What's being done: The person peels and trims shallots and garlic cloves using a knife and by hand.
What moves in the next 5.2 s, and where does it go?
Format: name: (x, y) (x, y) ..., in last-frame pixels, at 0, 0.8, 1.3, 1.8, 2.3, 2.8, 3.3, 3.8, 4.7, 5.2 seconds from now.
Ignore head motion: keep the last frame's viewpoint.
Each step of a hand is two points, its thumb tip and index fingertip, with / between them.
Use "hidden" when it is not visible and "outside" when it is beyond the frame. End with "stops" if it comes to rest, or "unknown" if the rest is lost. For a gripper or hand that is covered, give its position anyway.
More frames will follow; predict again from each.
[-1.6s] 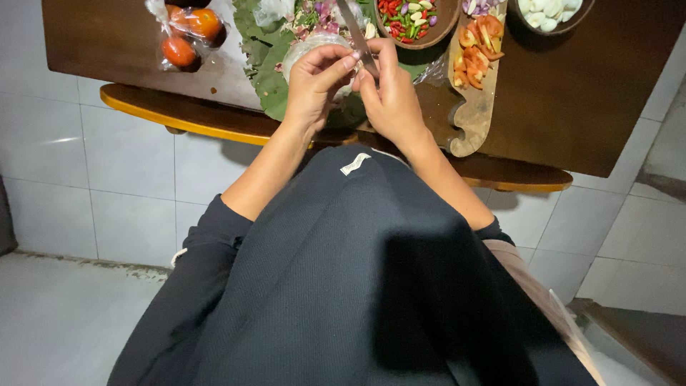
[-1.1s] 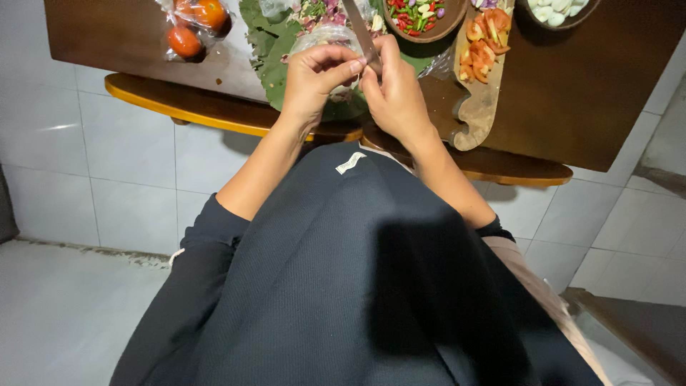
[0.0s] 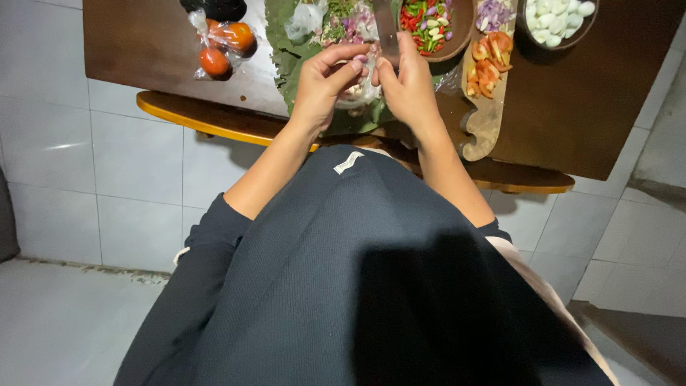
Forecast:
kitchen knife: (390, 51) (368, 37) (371, 41) (370, 39) (369, 40) (379, 47) (378, 42) (378, 44) (378, 46) (385, 53)
small purple shallot: (362, 60) (357, 32) (358, 31) (358, 33) (357, 35) (357, 39) (361, 39) (363, 44) (363, 39) (365, 46)
left hand: (359, 62)/(364, 48) (350, 37)/(351, 25) (350, 35)/(352, 26) (351, 36)/(354, 27) (350, 37)/(353, 27) (350, 38)/(358, 28) (356, 40)/(360, 29) (358, 46)/(362, 35) stops
right hand: (381, 60)/(385, 38) (367, 51)/(369, 34) (368, 52)/(369, 31) (368, 50)/(368, 33) (369, 52)/(367, 34) (368, 55)/(367, 31) (369, 55)/(371, 36) (370, 57)/(370, 41) (375, 60)/(375, 43) (373, 66)/(374, 39)

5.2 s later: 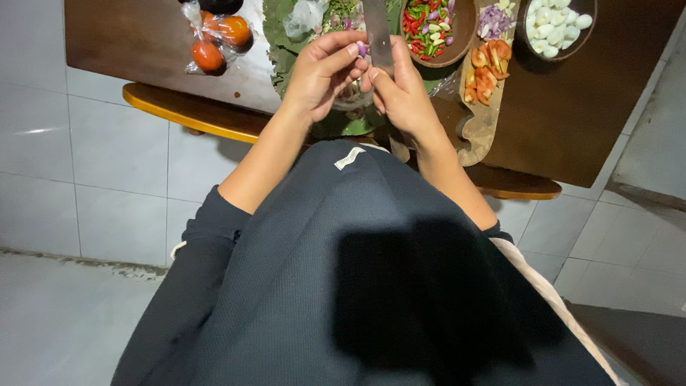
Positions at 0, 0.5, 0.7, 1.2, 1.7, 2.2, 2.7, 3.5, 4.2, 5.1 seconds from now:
kitchen knife: (382, 58) (376, 59) (383, 59) (395, 58) (387, 57) (383, 57) (400, 42) (411, 58) (394, 74) (361, 71)
small purple shallot: (361, 49) (363, 50) (367, 50) (371, 48) (372, 47) (369, 46) (359, 47) (385, 47) hidden hidden
left hand: (353, 47)/(361, 36) (362, 59)/(361, 39) (365, 57)/(367, 41) (365, 53)/(371, 37) (366, 53)/(368, 37) (369, 56)/(368, 33) (356, 53)/(362, 36) (382, 53)/(384, 43) (348, 64)/(350, 61) (328, 71)/(331, 61)
right hand: (369, 70)/(371, 43) (374, 74)/(376, 50) (377, 70)/(381, 44) (381, 70)/(388, 40) (383, 71)/(388, 46) (379, 71)/(382, 49) (393, 50)/(394, 34) (391, 47)/(393, 42) (377, 76)/(372, 63) (350, 80)/(351, 57)

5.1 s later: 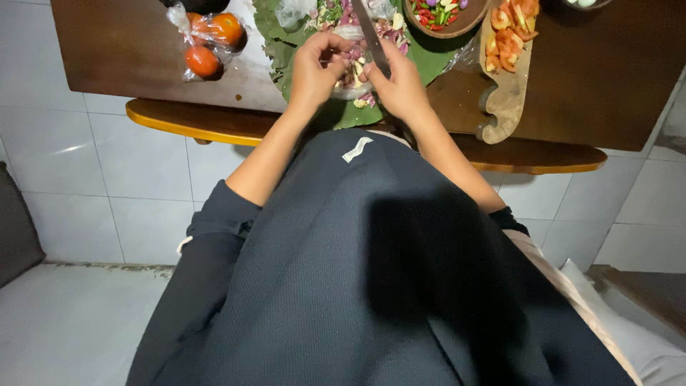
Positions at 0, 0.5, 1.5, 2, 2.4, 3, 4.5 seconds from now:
kitchen knife: (378, 56) (371, 47) (372, 41) (372, 43) (382, 27) (361, 44) (366, 42)
left hand: (344, 59)/(346, 49) (354, 49)/(350, 40) (356, 48)/(359, 35) (356, 52)/(360, 44) (352, 52)/(353, 31) (345, 43)/(343, 32) (355, 45)/(352, 31)
right hand: (368, 67)/(367, 43) (368, 60)/(372, 35) (369, 51)/(375, 37) (369, 54)/(371, 40) (375, 32)/(376, 23) (360, 55)/(361, 35) (371, 55)/(367, 33)

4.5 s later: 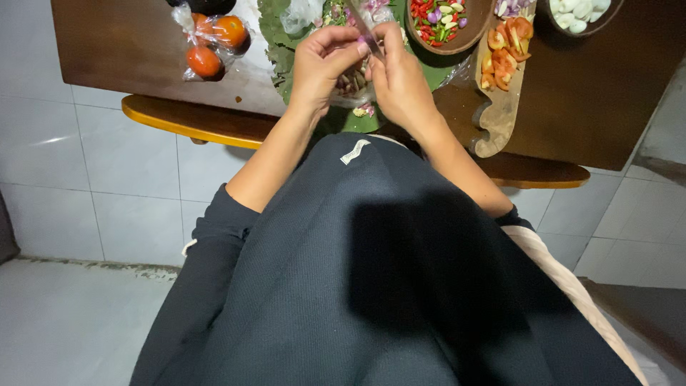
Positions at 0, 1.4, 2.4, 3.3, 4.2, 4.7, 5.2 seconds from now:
kitchen knife: (373, 45) (374, 45) (382, 45) (408, 51) (382, 69) (381, 63) (386, 33)
small purple shallot: (363, 44) (363, 46) (355, 38) (382, 47) hidden hidden hidden
left hand: (361, 48)/(358, 34) (362, 49)/(358, 44) (351, 41)/(352, 24) (375, 48)/(372, 45) (337, 75)/(337, 73) (353, 60)/(359, 44) (360, 40)/(356, 29)
right hand: (377, 58)/(374, 36) (373, 55)/(375, 36) (371, 53)/(372, 20) (386, 50)/(391, 42) (369, 74)/(367, 59) (373, 67)/(371, 53) (384, 47)/(383, 13)

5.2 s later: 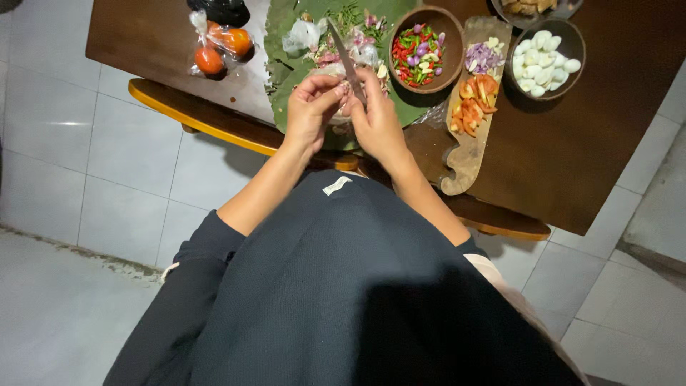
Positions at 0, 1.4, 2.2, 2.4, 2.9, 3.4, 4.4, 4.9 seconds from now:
kitchen knife: (357, 88) (310, 72) (318, 80) (326, 79) (318, 71) (300, 72) (297, 72) (294, 69)
small purple shallot: (345, 89) (302, 72) (299, 78) (300, 77) (298, 67) stops
left hand: (339, 90)/(337, 81) (295, 73)/(300, 63) (296, 79)/(299, 67) (294, 78)/(297, 65) (289, 70)/(293, 55) (293, 71)/(291, 61) (289, 68)/(289, 61) (288, 67)/(287, 59)
right hand: (355, 100)/(356, 72) (309, 78)/(314, 70) (306, 87)/(309, 65) (313, 83)/(318, 60) (314, 77)/(313, 54) (297, 82)/(299, 66) stops

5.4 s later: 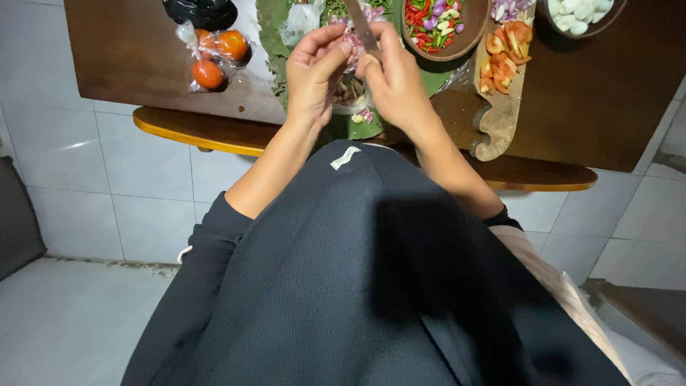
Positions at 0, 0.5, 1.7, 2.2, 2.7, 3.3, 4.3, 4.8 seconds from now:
left hand: (343, 45)/(341, 29) (347, 47)/(344, 40) (351, 48)/(353, 33) stops

